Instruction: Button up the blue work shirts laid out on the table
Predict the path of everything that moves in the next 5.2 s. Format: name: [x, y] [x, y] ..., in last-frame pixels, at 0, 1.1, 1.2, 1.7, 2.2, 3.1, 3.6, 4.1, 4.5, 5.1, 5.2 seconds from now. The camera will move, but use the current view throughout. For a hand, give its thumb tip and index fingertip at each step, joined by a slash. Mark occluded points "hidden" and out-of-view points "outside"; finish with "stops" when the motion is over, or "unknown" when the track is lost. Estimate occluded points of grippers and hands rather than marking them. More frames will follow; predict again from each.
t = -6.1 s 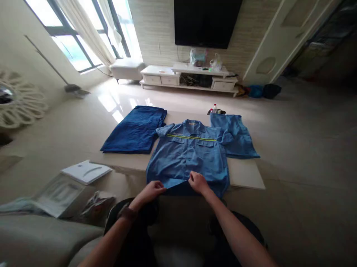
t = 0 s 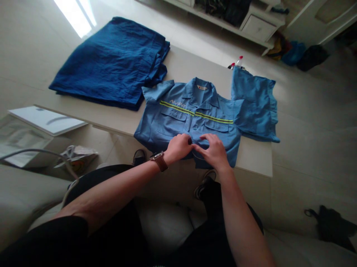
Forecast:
blue work shirt with yellow stripe: [191, 124] [190, 128] [188, 129] [189, 131] [188, 131] [189, 132] [185, 135] [187, 137] [187, 138] [185, 143] [186, 145]
left hand: [191, 145]/[191, 145] [191, 152]/[186, 152] [192, 148]/[187, 148] [188, 143]/[187, 143] [191, 144]/[190, 147] [185, 145]/[188, 147] [190, 146]/[184, 144] [188, 143]/[189, 142] [188, 143]/[188, 145] [168, 125]/[167, 118] [161, 124]/[160, 117]
right hand: [195, 143]/[200, 141] [206, 144]/[204, 145] [205, 144]/[204, 145] [194, 148]/[199, 141] [199, 140]/[197, 143] [204, 137]/[200, 137] [195, 144]/[197, 145] [203, 141]/[203, 138] [195, 143]/[191, 142] [212, 135]/[212, 134] [216, 134]/[218, 129]

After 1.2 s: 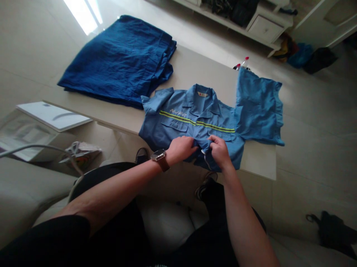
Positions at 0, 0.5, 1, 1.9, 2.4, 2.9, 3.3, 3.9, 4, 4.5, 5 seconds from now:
blue work shirt with yellow stripe: [194, 129] [194, 132] [193, 131] [194, 132] [190, 135] [192, 137] [192, 138] [189, 143] [190, 145] [191, 153] [229, 215]
left hand: [197, 148]/[191, 148] [193, 143]/[192, 143] [195, 144]/[195, 147] [190, 146]/[192, 147] [194, 147]/[188, 144] [192, 143]/[193, 143] [192, 143]/[193, 146] [173, 125]/[172, 118] [165, 124]/[165, 116] [157, 126]/[154, 129] [101, 153]/[95, 154]
right hand: [210, 145]/[209, 146] [199, 149]/[204, 142] [204, 141]/[202, 143] [209, 138]/[205, 138] [200, 144]/[202, 145] [208, 142]/[208, 139] [200, 143]/[196, 143] [216, 136]/[216, 135] [221, 135]/[222, 130] [240, 145]/[236, 143] outside

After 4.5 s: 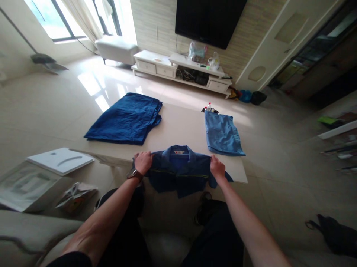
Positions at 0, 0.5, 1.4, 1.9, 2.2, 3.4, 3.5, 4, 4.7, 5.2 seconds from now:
blue work shirt with yellow stripe: [180, 171] [191, 183] [189, 149] [185, 151] [184, 149] [180, 147] [180, 144] [180, 144] [180, 143] [178, 142]
left hand: [153, 155]/[151, 157] [142, 159]/[134, 164] [177, 143]/[175, 134] [173, 154]/[173, 146] [174, 148]/[173, 141] [163, 151]/[162, 144] [164, 148]/[162, 141] [163, 148]/[162, 141] [166, 160]/[165, 151] [170, 158]/[167, 147]
right hand: [212, 159]/[210, 158] [265, 169]/[265, 168] [210, 140]/[212, 137] [208, 164]/[209, 158] [206, 160]/[208, 154] [193, 157]/[193, 151] [192, 152]/[193, 147] [198, 160]/[200, 154] [213, 140]/[213, 139] [196, 144]/[198, 141]

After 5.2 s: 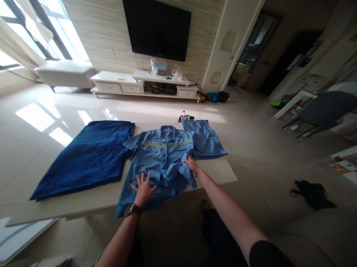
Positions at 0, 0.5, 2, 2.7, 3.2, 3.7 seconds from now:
left hand: [157, 184]/[151, 172] [169, 172]/[167, 166] [173, 164]/[172, 162] stops
right hand: [180, 160]/[181, 155] [197, 166]/[195, 159] [195, 156]/[196, 150] [195, 159]/[193, 151] [198, 154]/[197, 150] [191, 164]/[188, 163]

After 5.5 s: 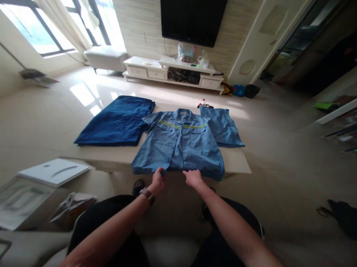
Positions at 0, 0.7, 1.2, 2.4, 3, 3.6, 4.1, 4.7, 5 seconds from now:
left hand: [163, 167]/[161, 170] [178, 160]/[174, 163] [182, 155]/[178, 154] [182, 157]/[179, 156] [182, 157]/[179, 156] [181, 155]/[176, 153] [182, 153]/[177, 154] [183, 156]/[181, 159] [183, 155]/[181, 157]
right hand: [187, 179]/[183, 174] [189, 156]/[193, 155] [183, 152]/[185, 151] [184, 155]/[185, 151] [184, 156]/[183, 157] [183, 158]/[182, 160] [183, 157]/[182, 158] [186, 155]/[185, 156] [186, 155]/[186, 155]

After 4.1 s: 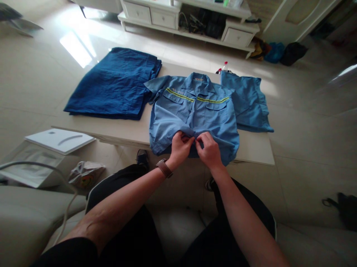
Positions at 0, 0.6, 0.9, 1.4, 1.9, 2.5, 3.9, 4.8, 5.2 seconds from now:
left hand: [197, 136]/[190, 136] [198, 140]/[195, 143] [197, 139]/[195, 141] [194, 141]/[193, 140] [194, 140]/[192, 138] [197, 140]/[191, 138] [197, 159]/[195, 163] [191, 145]/[193, 144] [191, 143]/[195, 144]
right hand: [198, 141]/[196, 143] [202, 139]/[201, 141] [201, 138]/[201, 139] [200, 139]/[201, 141] [199, 139]/[200, 141] [198, 139]/[200, 142] [195, 149]/[196, 145] [201, 143]/[203, 137] [200, 140]/[206, 134]

